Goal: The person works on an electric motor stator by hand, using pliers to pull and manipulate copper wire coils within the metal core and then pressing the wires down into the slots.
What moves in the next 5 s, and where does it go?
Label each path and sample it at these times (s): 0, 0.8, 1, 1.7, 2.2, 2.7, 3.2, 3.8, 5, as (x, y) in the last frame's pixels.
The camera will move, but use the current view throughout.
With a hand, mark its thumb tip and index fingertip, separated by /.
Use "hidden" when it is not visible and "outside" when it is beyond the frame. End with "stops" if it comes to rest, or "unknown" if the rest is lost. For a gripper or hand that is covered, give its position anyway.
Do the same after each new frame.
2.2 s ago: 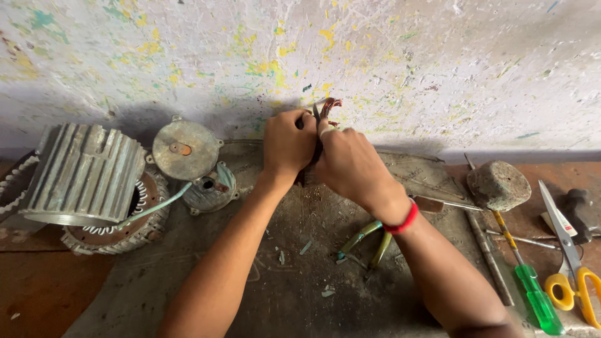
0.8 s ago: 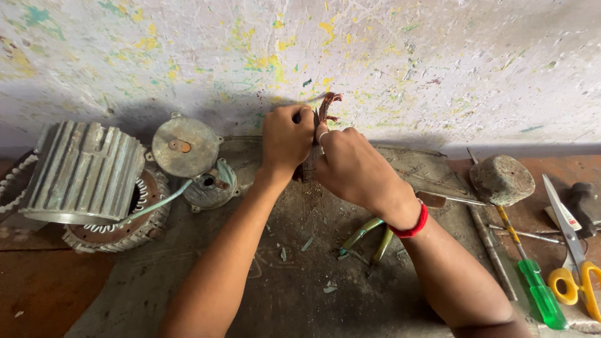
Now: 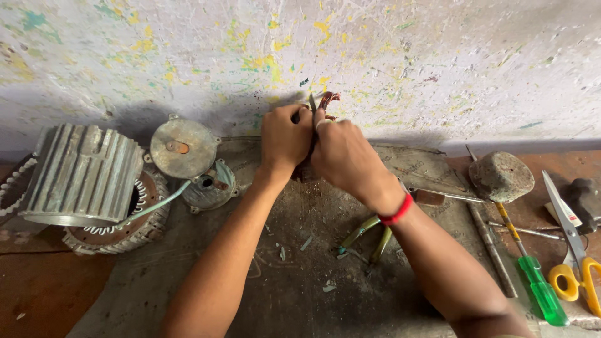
right hand: (324, 141)/(323, 129) (326, 146)/(321, 122) (326, 146)/(323, 128) (321, 136)/(324, 139) (319, 140)/(323, 137) (322, 135)/(324, 132) (319, 140)/(326, 148) (323, 134)/(321, 130) (322, 140)/(323, 134)

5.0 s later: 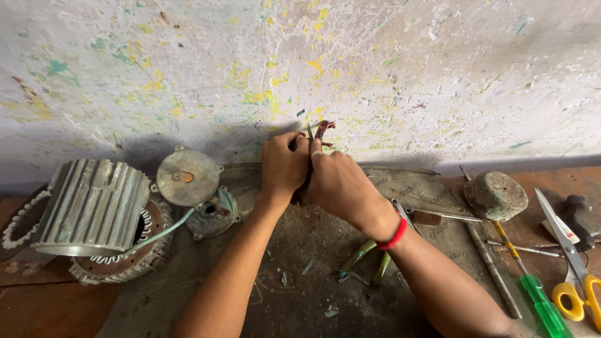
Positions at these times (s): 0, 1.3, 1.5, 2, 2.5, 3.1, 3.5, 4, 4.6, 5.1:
flat metal cutting blade: (311, 139) (309, 150) (310, 139) (311, 148) (311, 143) (311, 148) (310, 149) (313, 147) (310, 149) (380, 254)
right hand: (320, 167)/(320, 161) (322, 175)/(321, 158) (318, 163)/(320, 155) (318, 170)/(321, 168) (325, 164)/(323, 162) (323, 170)/(326, 176) (324, 169)/(328, 176) (327, 171)/(328, 175) (320, 161)/(321, 163) (352, 293)/(349, 287)

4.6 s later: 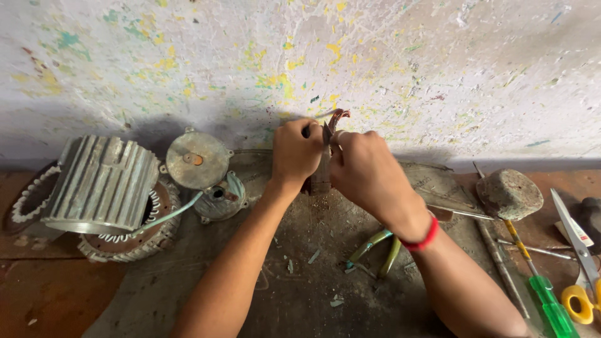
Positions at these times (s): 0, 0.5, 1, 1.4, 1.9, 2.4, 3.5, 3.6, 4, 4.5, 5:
motor stator with copper coils: (321, 162) (322, 162) (324, 163) (323, 162) (320, 161) (321, 163) (323, 164) (323, 166) (323, 170) (324, 172) (325, 177)
flat metal cutting blade: (327, 137) (406, 250) (356, 161) (336, 125) (326, 129) (325, 125) (326, 125) (326, 126) (330, 143) (354, 127) (341, 162)
left hand: (313, 123)/(315, 141) (313, 127)/(318, 131) (316, 123)/(321, 131) (314, 125)/(317, 142) (314, 123)/(316, 134) (315, 124)/(316, 140) (316, 123)/(317, 134) (317, 124)/(316, 134) (321, 128)/(318, 137) (317, 136)/(320, 144) (321, 132)/(319, 139)
right hand: (337, 150)/(337, 152) (375, 288)/(372, 281) (365, 317)/(377, 315) (351, 143)/(349, 142) (333, 151)/(333, 157) (333, 145)/(332, 149) (336, 151)/(335, 155) (336, 149)/(337, 155) (336, 160)/(340, 171) (361, 144)/(354, 133) (349, 192)/(344, 167)

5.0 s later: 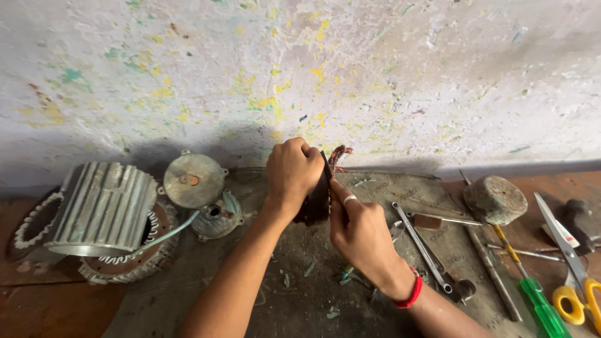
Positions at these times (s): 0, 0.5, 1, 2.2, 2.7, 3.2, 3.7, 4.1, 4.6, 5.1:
flat metal cutting blade: (329, 177) (323, 169) (317, 157) stops
right hand: (338, 204)/(333, 181) (329, 190)/(325, 180) (327, 176)/(330, 183) (328, 168)/(330, 173) (326, 171)/(329, 177) (329, 173)/(333, 180) (326, 168)/(330, 175) (325, 168)/(329, 177) (330, 174)/(333, 181) (327, 169)/(330, 174)

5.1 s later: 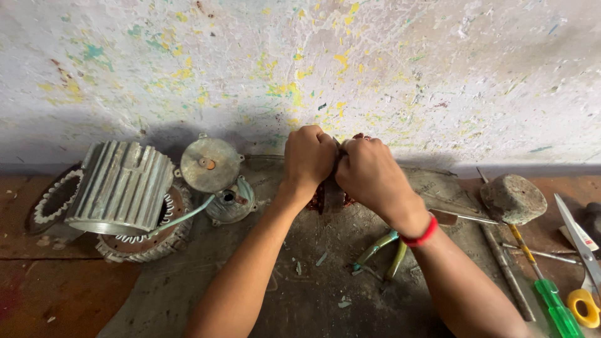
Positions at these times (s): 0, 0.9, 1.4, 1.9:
flat metal cutting blade: (338, 146) (340, 149) (338, 145) (344, 158)
left hand: (323, 135)/(323, 148) (322, 133)/(323, 144) (325, 135)/(328, 143) (311, 141)/(313, 153)

